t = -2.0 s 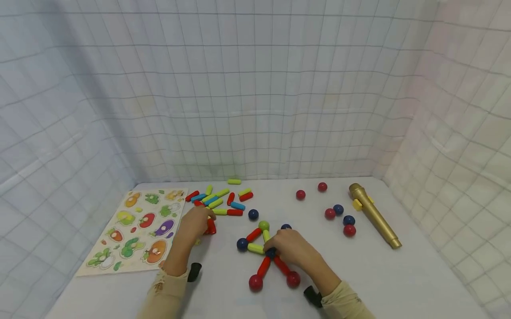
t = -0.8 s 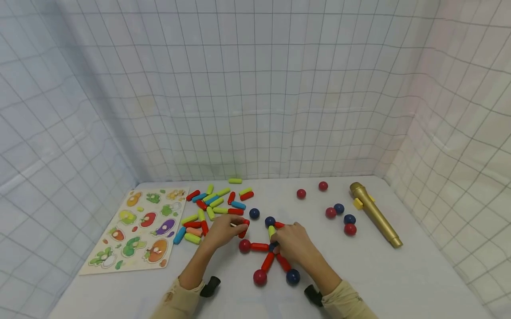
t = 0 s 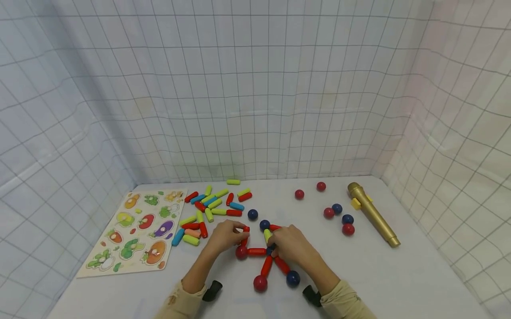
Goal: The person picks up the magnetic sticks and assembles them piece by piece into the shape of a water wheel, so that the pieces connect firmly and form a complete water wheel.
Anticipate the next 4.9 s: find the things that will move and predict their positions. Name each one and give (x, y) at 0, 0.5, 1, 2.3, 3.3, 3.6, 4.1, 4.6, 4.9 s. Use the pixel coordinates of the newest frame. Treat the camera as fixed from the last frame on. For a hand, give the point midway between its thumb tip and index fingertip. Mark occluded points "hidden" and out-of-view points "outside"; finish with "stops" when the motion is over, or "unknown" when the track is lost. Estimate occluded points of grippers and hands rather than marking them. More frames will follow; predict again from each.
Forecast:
magnetic stick-and-ball wheel assembly: (271, 252) (268, 254) (266, 255) (269, 252) (269, 250) (269, 250) (268, 253) (264, 259) (264, 260)
red magnetic stick: (245, 236) (247, 239) (251, 236) (265, 229) (268, 228) (268, 228) (269, 230) (263, 235) (263, 235)
red magnetic stick: (204, 230) (204, 230) (204, 230) (210, 231) (240, 250) (241, 251) (243, 252) (241, 250) (240, 248)
left hand: (240, 231) (244, 239) (247, 235) (204, 231) (234, 246) (236, 247) (238, 248) (237, 245) (229, 237)
right hand: (262, 251) (260, 255) (260, 254) (259, 252) (261, 252) (261, 252) (259, 256) (255, 262) (255, 261)

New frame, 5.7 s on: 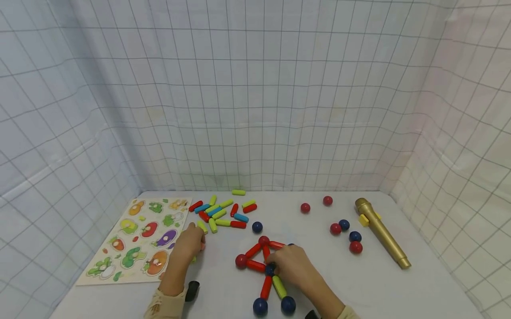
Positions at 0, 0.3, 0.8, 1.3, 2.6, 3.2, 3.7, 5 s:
magnetic stick-and-ball wheel assembly: (270, 270) (270, 270) (276, 262) (277, 262) (268, 268) (273, 263) (274, 262) (270, 267)
red magnetic stick: (277, 245) (277, 244) (291, 242) hidden hidden hidden hidden hidden
red magnetic stick: (253, 251) (253, 251) (268, 239) (277, 239) hidden (286, 243) hidden hidden
pink magnetic stick: (203, 245) (208, 237) (244, 255) (248, 260) (245, 256) (264, 242) stops
lime green magnetic stick: (194, 259) (194, 259) (194, 259) (194, 259) (194, 259) (208, 247) (240, 251) (246, 257)
left hand: (197, 246) (202, 238) (240, 247) (242, 259) (193, 240) (200, 249) (234, 249) (239, 259)
right hand: (262, 270) (262, 270) (269, 262) (268, 262) (259, 270) (265, 264) (267, 263) (262, 267)

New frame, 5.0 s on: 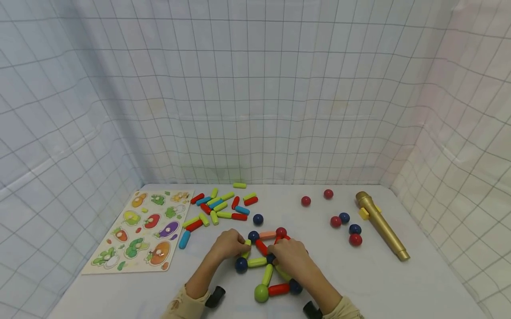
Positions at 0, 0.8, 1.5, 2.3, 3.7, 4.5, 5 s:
pink magnetic stick: (267, 235) (269, 235) (284, 235) (285, 234) (283, 235) stops
lime green magnetic stick: (247, 249) (249, 247) (260, 237) (261, 236) (259, 236) stops
light blue magnetic stick: (184, 239) (184, 239) (212, 248) (244, 259) (247, 263) (246, 263) (243, 260)
left hand: (240, 251) (230, 238) (178, 229) (236, 249) (245, 246) (243, 245) (238, 245)

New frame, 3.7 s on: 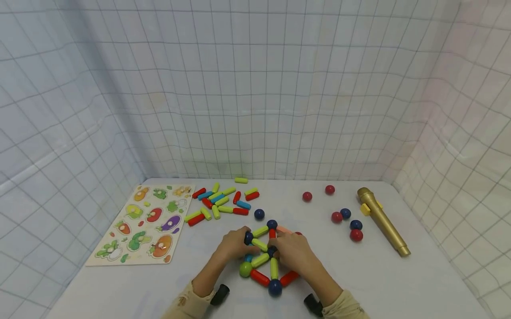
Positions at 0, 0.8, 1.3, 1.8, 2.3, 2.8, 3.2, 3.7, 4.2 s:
magnetic stick-and-ball wheel assembly: (272, 252) (272, 252) (270, 252) (264, 257) stops
pink magnetic stick: (284, 230) (284, 230) (281, 231) (266, 232) stops
lime green magnetic stick: (260, 231) (261, 231) (257, 232) (243, 241) stops
light blue magnetic stick: (248, 258) (247, 257) (244, 255) (237, 268) stops
red magnetic stick: (240, 211) (240, 211) (240, 211) (240, 211) (244, 212) (241, 203) (258, 237) (262, 245) (262, 246)
right hand: (264, 252) (264, 251) (261, 253) (276, 256) stops

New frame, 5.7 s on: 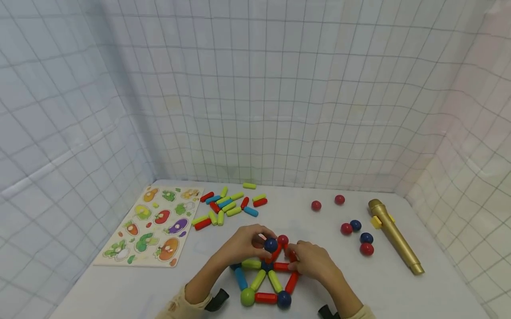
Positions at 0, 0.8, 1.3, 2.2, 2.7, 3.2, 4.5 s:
lime green magnetic stick: (234, 212) (234, 212) (228, 209) (257, 220) (265, 226) stops
lime green magnetic stick: hidden hidden (236, 212) (236, 212) (236, 212) (236, 212) (253, 221)
left hand: (266, 245) (218, 211) (217, 215) (248, 216) (255, 221) (225, 209) (248, 222)
right hand: (278, 262) (259, 246) stops

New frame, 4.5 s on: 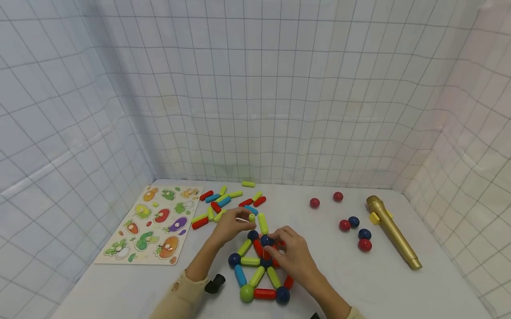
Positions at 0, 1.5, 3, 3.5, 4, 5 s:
lime green magnetic stick: (244, 247) (244, 247) (245, 248) (248, 245) (255, 236) (254, 236)
light blue magnetic stick: (240, 276) (240, 276) (240, 276) (241, 274) (242, 257) (241, 258)
red magnetic ball: (365, 245) (342, 225) (251, 217) (257, 216) (268, 210) (269, 212)
lime green magnetic stick: (220, 215) (220, 215) (220, 215) (220, 215) (230, 218) (254, 224)
left hand: (246, 220) (248, 225) (244, 230) (236, 249) unknown
right hand: (258, 244) (325, 224) (250, 227) (258, 246) (259, 240) (259, 240)

